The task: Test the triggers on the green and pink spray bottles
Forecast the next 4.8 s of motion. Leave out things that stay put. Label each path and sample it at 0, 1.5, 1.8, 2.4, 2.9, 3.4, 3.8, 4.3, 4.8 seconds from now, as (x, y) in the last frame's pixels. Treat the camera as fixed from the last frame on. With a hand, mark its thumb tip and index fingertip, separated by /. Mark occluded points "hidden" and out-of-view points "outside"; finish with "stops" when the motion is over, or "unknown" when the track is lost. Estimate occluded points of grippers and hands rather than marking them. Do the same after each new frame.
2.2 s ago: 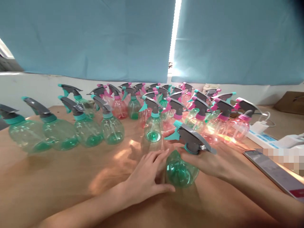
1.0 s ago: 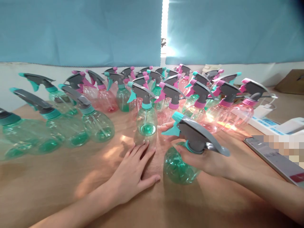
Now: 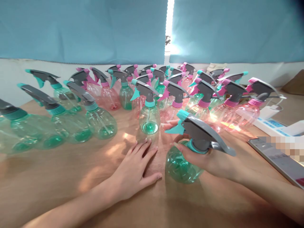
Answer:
right hand: (178, 141)/(176, 139) (181, 146)/(180, 146) (182, 144)/(189, 152) (180, 144)/(174, 140) (180, 144)/(165, 132) (180, 144)/(179, 145) (180, 144)/(170, 141) (182, 148)/(166, 138) unknown

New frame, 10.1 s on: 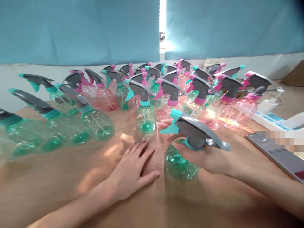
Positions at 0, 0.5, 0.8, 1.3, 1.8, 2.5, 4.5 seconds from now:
green spray bottle with grey head: (185, 154) (186, 154) (188, 155) (184, 156) (139, 162) (121, 126) (121, 119)
green spray bottle with grey head: (146, 115) (146, 115) (146, 115) (146, 115) (146, 115) (146, 115) (183, 160)
left hand: (157, 171)/(155, 147) (157, 170)/(155, 147) (157, 168)/(155, 147) (170, 177)/(164, 147) (151, 178)/(139, 146) (128, 134)/(118, 117) (199, 204)/(182, 160)
right hand: (177, 145)/(171, 140) (177, 142)/(174, 142) (176, 140)/(187, 148) (170, 142)/(166, 138) unknown

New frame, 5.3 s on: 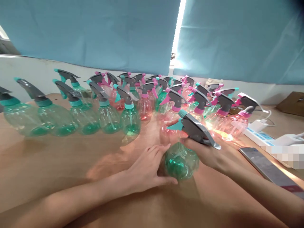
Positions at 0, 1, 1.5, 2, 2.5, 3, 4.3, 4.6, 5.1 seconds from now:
left hand: (178, 184)/(175, 148) (163, 172)/(162, 148) (163, 171)/(161, 148) (163, 171)/(161, 148) (163, 170)/(161, 148) (163, 169)/(162, 148) stops
right hand: (184, 139)/(180, 142) (178, 136)/(188, 142) (179, 138)/(190, 143) (181, 137)/(183, 143) (179, 136)/(178, 140) (177, 137)/(169, 128) (180, 138)/(189, 140) (182, 137)/(187, 137) (178, 135)/(172, 132)

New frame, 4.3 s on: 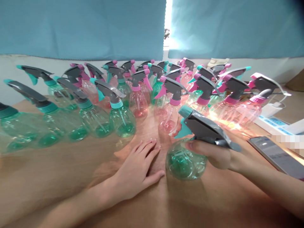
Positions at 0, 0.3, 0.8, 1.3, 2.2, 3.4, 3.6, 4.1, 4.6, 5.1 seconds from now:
right hand: (182, 142)/(194, 144) (185, 142)/(192, 142) (179, 140)/(171, 136) (174, 138)/(160, 125) (175, 140)/(186, 153) (176, 141)/(170, 140) (175, 140)/(163, 123) (174, 139)/(167, 136) (178, 140)/(166, 137) (183, 142)/(189, 149)

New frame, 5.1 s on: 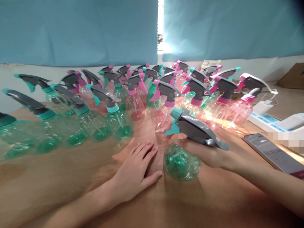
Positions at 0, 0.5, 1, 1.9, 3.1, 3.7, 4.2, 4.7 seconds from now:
right hand: (177, 142)/(182, 149) (178, 143)/(193, 146) (170, 139)/(155, 127) (170, 140)/(154, 119) (171, 141)/(160, 128) (174, 142)/(172, 143) unknown

